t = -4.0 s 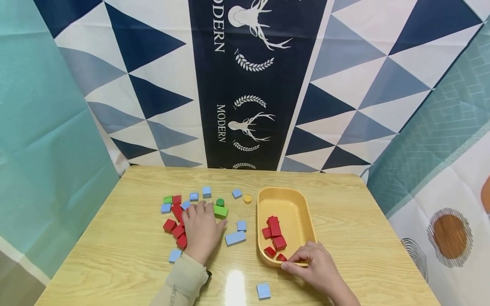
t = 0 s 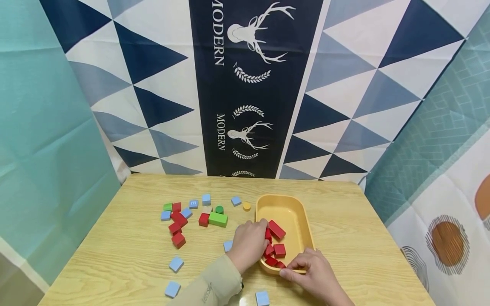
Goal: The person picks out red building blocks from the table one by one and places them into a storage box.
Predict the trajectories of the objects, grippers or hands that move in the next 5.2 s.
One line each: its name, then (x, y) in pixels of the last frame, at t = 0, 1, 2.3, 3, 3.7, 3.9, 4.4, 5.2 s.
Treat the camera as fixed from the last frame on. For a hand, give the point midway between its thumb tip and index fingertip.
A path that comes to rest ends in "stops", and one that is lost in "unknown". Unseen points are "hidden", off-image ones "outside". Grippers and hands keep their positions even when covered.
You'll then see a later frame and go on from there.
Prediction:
red triangular block: (177, 207) (177, 207) (185, 215) (251, 210) (270, 220) (267, 218) stops
long red block: (179, 218) (179, 218) (191, 231) (191, 238) stops
blue square block: (186, 213) (186, 213) (193, 219) (192, 223) stops
green cylinder block: (219, 210) (219, 210) (219, 210) (219, 210) (219, 210) (219, 210) (214, 210) (205, 210)
left hand: (274, 235) (255, 216) (194, 217) (258, 209) (275, 225) (278, 223) (254, 211) (216, 226)

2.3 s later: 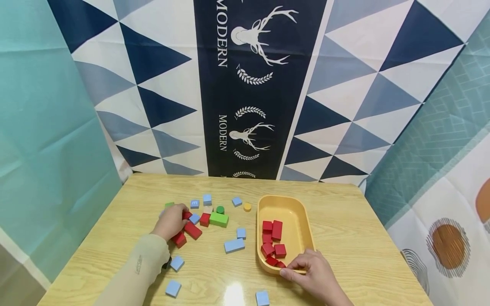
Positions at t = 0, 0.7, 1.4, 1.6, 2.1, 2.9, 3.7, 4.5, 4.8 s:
red triangular block: (187, 214) (252, 210) (271, 220) (268, 218) stops
red cube block: (205, 219) (205, 219) (205, 219) (205, 219) (205, 219) (205, 227) (288, 241) stops
green cylinder block: (220, 210) (220, 210) (220, 210) (220, 210) (215, 210) (206, 210) stops
left hand: (196, 217) (258, 209) (276, 225) (279, 223) (255, 211) (217, 226) (299, 238) (297, 239) (290, 241)

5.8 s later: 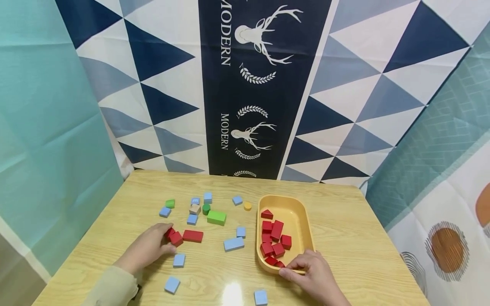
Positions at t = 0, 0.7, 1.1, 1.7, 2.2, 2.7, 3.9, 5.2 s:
red cube block: (266, 227) (266, 227) (266, 227) (267, 214) stops
red cube block: (170, 233) (204, 225) (272, 242) hidden hidden (274, 232) stops
red cube block: (176, 239) (176, 239) (176, 239) (176, 239) (176, 239) (176, 239) (181, 244) (275, 245)
long red block: (276, 230) (276, 230) (276, 230) (279, 215) stops
left hand: (184, 236) (218, 225) (284, 243) (291, 233) (291, 237) (288, 236) (193, 242) (284, 245)

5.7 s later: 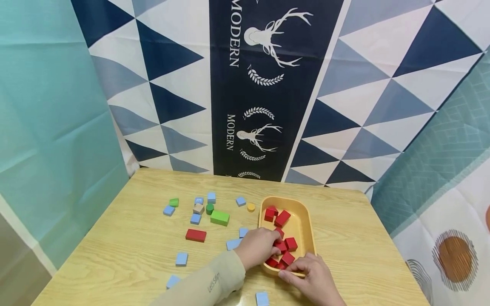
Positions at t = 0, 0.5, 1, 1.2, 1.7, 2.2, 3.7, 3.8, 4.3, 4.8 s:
long blue block: (234, 244) (234, 244) (234, 244) (234, 244) (236, 245) (245, 247) (248, 248) (248, 248) (240, 244) (240, 244)
left hand: (289, 248) (288, 244) (247, 233) (236, 238) (242, 240) (253, 242) (258, 249) (255, 248) (247, 244) (247, 246)

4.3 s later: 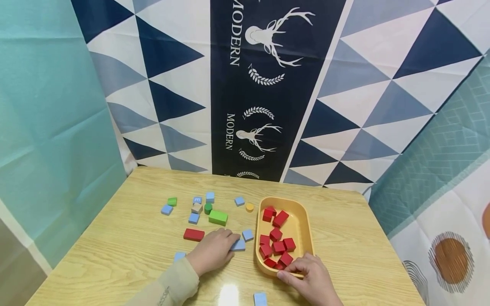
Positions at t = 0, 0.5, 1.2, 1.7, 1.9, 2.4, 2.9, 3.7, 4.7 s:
long blue block: (239, 245) (239, 245) (233, 244) (234, 243) (234, 247) (241, 262) (242, 263) (242, 263) hidden
left hand: (246, 245) (245, 246) (239, 240) (240, 240) (242, 243) (247, 254) (203, 236) (274, 229) (292, 232)

